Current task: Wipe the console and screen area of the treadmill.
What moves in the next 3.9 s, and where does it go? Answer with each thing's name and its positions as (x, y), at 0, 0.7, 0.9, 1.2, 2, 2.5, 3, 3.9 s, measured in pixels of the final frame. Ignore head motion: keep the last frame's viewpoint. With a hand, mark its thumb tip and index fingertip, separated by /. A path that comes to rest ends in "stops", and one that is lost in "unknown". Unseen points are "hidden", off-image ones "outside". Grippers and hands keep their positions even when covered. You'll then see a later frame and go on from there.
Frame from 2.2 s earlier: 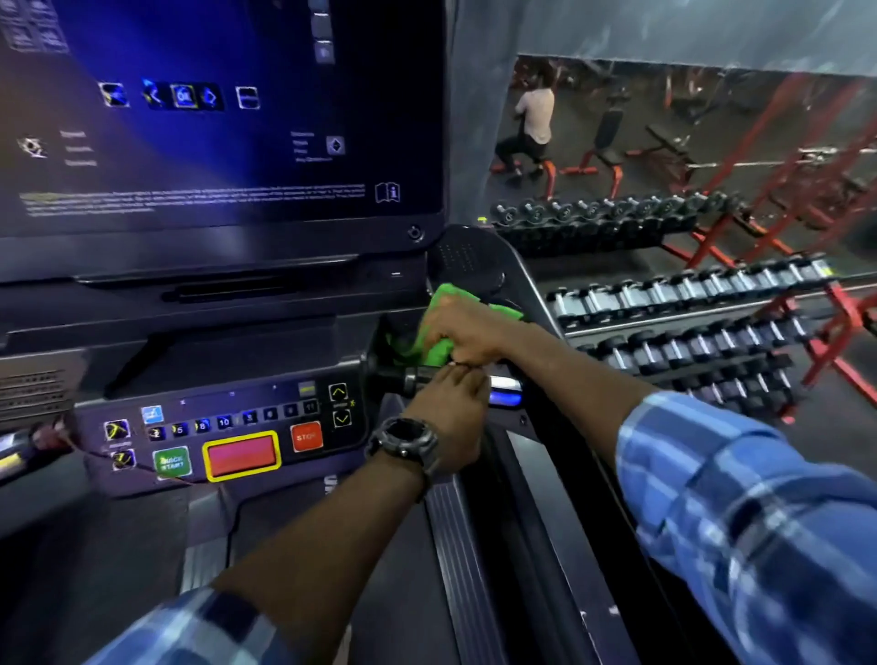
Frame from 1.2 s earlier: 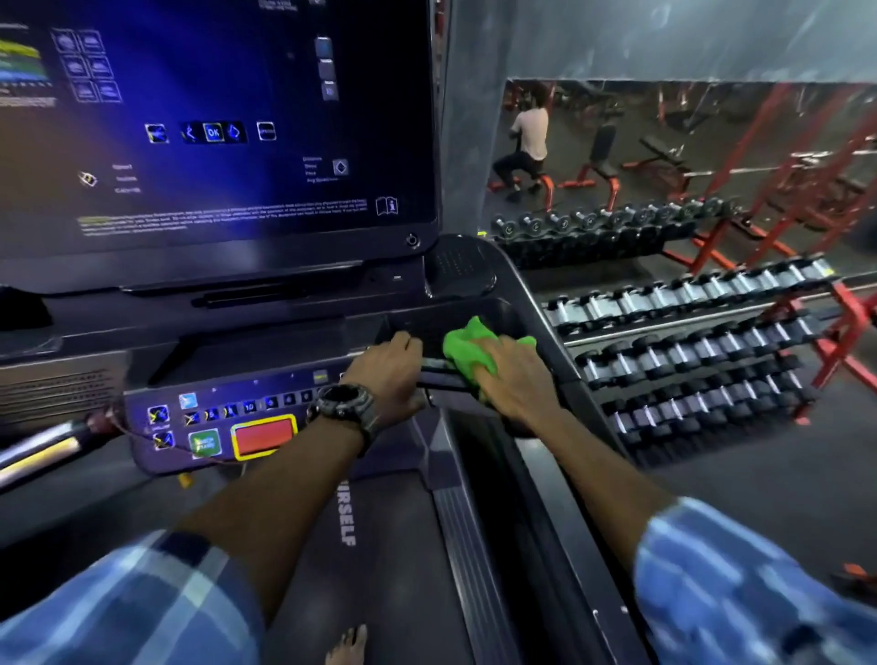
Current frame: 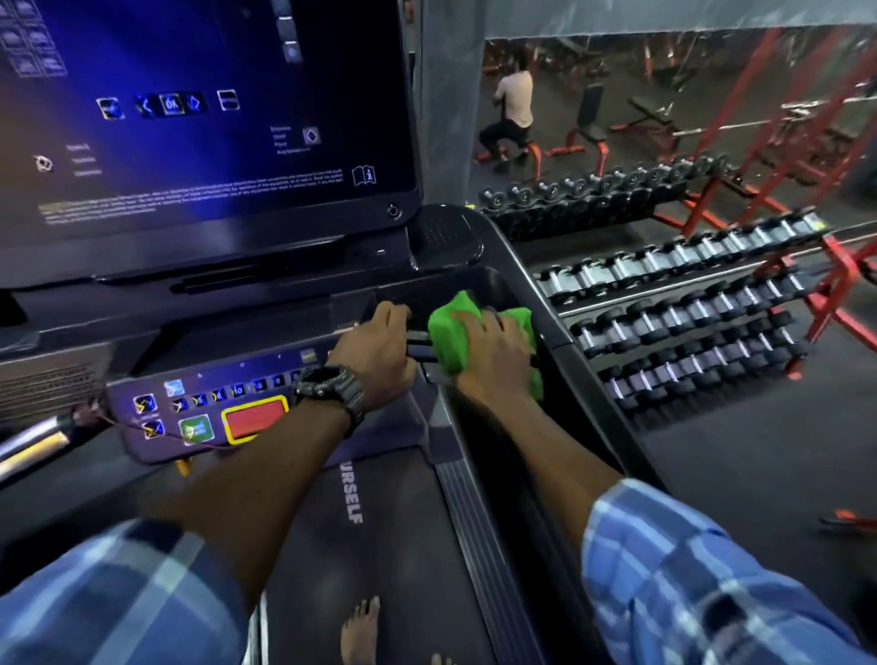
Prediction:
green cleaning cloth: (466, 336) (439, 350) (410, 335) (412, 321) (272, 316) (162, 338) (78, 370) (45, 362)
left hand: (406, 355)/(403, 318) (357, 361)/(353, 337) (355, 355)/(345, 347) (357, 352)/(348, 345) (192, 375)/(186, 379) (134, 380)/(135, 397) (43, 411)/(46, 424) outside/(10, 442)
right hand: (454, 376)/(463, 318) (453, 406)/(431, 345) (410, 402)/(396, 331) (406, 333)/(423, 304) (280, 324)/(271, 310) (164, 356)/(155, 339) (100, 383)/(76, 367) (62, 397)/(46, 395)

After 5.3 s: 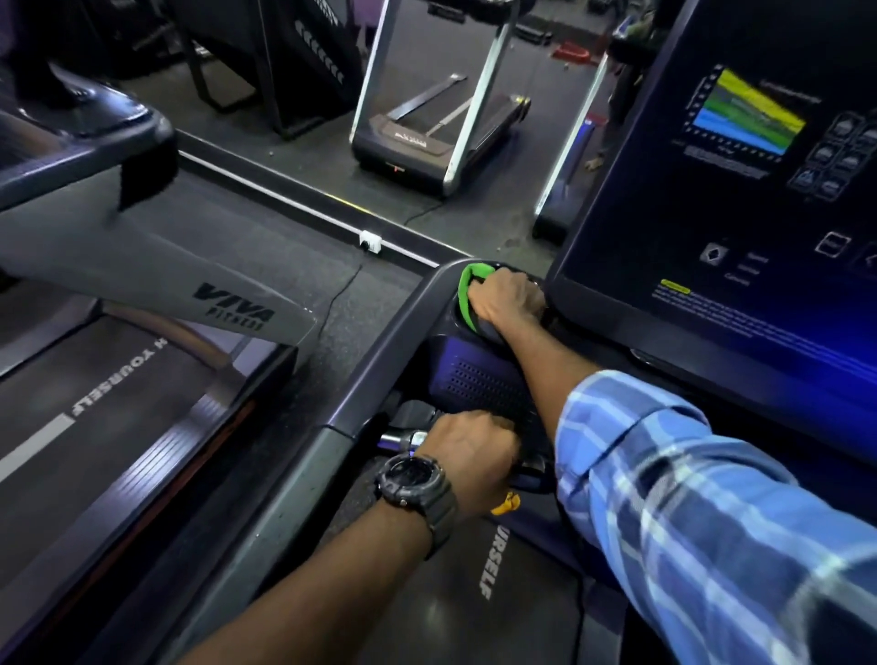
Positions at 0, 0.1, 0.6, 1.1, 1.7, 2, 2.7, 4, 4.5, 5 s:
green cleaning cloth: (476, 292) (472, 290) (390, 289) (360, 338) (468, 314) (470, 308) (475, 351) (495, 468) (466, 457) (453, 426)
left hand: (515, 471)/(507, 444) (514, 476)/(505, 447) (522, 471)/(500, 446) (495, 458)/(477, 448) (401, 378)/(404, 355) (405, 373)/(408, 342) (409, 373)/(406, 341) (370, 419)/(395, 373) (350, 447)/(359, 427) (337, 452)/(351, 428)
right hand: (481, 282)/(499, 286) (482, 283)/(498, 288) (402, 309)/(389, 289) (384, 355)/(371, 340) (476, 341)/(489, 315) (471, 311)/(491, 302) (514, 387)/(479, 346) (536, 535)/(495, 488) (508, 506)/(464, 456) (457, 456)/(450, 397)

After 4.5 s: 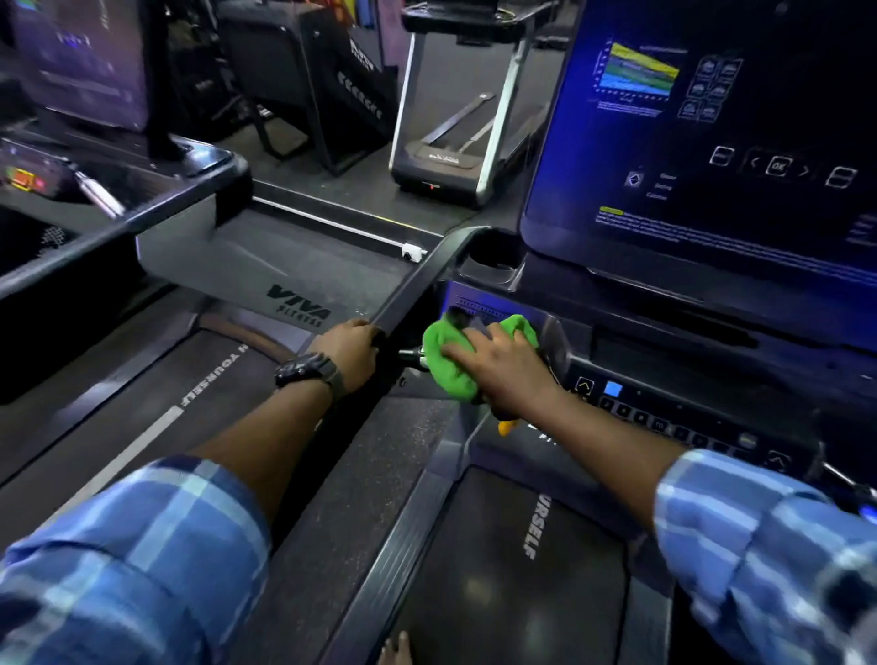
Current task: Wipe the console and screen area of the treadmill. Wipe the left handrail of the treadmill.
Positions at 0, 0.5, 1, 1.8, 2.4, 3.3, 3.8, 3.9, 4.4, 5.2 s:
green cleaning cloth: (459, 354) (448, 333) (406, 321) (363, 333) (354, 361) (321, 355) (306, 370) (329, 374) (372, 380) (369, 369)
left hand: (374, 347)/(382, 339) (366, 352)/(376, 340) (361, 357)/(367, 346) (361, 431)/(330, 362) (331, 444)/(303, 421) (327, 447)/(303, 423) (328, 444)/(307, 420) (326, 441)/(307, 418) (331, 438)/(307, 420) (312, 410)/(303, 419)
right hand: (493, 389)/(458, 353) (451, 352)/(446, 313) (413, 344)/(406, 301) (373, 360)/(354, 324) (371, 391)/(354, 361) (316, 377)/(319, 361) (303, 388)/(304, 371) (329, 404)/(326, 368) (344, 416)/(369, 378) (349, 395)/(373, 361)

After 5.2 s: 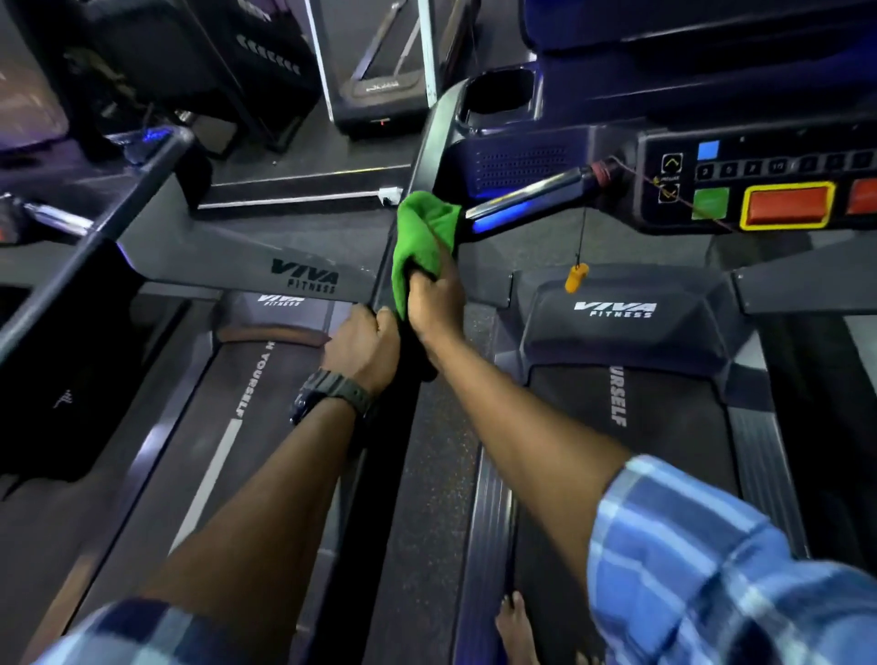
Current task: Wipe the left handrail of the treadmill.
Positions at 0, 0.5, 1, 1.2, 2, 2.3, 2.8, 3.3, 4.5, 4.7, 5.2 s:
green cleaning cloth: (421, 247) (420, 268) (433, 338) (385, 307) (382, 346) (354, 390) (356, 430) (348, 408) (392, 549) (350, 478) (304, 500)
left hand: (381, 309)/(373, 328) (393, 433)/(339, 374) (403, 464)/(342, 376) (403, 458)/(341, 372) (387, 474)/(337, 448) (386, 488)/(330, 467) (377, 515)/(321, 491) (369, 555)/(306, 526) (352, 574)/(313, 539) (276, 562)/(323, 518) (154, 546)/(318, 525)
right hand: (412, 278)/(421, 242) (405, 305)/(416, 260) (421, 356)/(431, 336) (372, 363)/(378, 301) (411, 385)/(375, 348) (387, 445)/(345, 412) (399, 478)/(351, 441) (357, 464)/(340, 422) (358, 584)/(379, 528) (326, 539)/(341, 474) (301, 559)/(285, 486)

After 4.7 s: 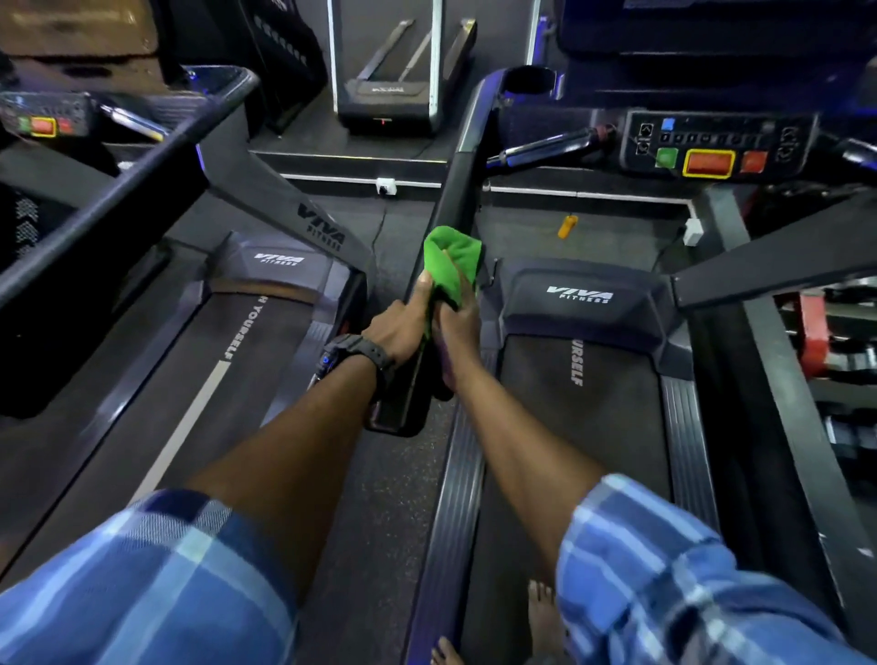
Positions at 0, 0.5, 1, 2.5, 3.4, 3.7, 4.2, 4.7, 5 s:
green cleaning cloth: (449, 263) (415, 278) (400, 348) (405, 425) (391, 397) (398, 378) (415, 347) (434, 333) (413, 294)
left hand: (433, 263)/(412, 309) (360, 250)/(430, 284) (342, 257)/(426, 317) (409, 284)/(439, 324) (434, 279)/(442, 276) (423, 274)/(419, 277) (396, 265)/(428, 285) (413, 229)/(445, 251) (424, 225)/(452, 243)
right hand: (431, 298)/(439, 267) (411, 313)/(400, 272) (375, 392)/(376, 344) (427, 393)/(410, 392) (361, 404)/(363, 397) (359, 405)/(372, 390) (374, 351)/(395, 334) (394, 350)/(411, 365) (384, 295)/(405, 300)

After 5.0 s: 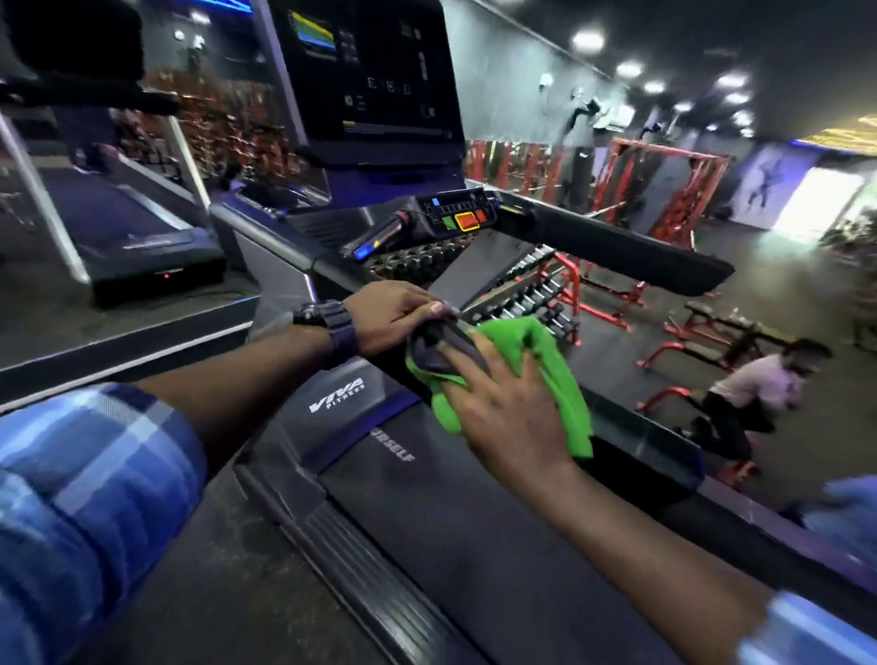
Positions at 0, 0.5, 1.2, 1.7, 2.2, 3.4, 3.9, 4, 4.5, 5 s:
green cleaning cloth: (504, 373) (444, 347) (404, 341) (377, 296) (420, 338) hidden hidden hidden hidden hidden
left hand: (440, 306)/(454, 317) (401, 275)/(413, 293) (342, 214)/(373, 262) (315, 199)/(356, 243) (408, 255)/(398, 287) (467, 331)/(450, 350) unknown
right hand: (466, 406)/(464, 403) (400, 374)/(404, 376) (375, 378)/(381, 379) (343, 335)/(346, 326) (385, 374)/(396, 383) unknown

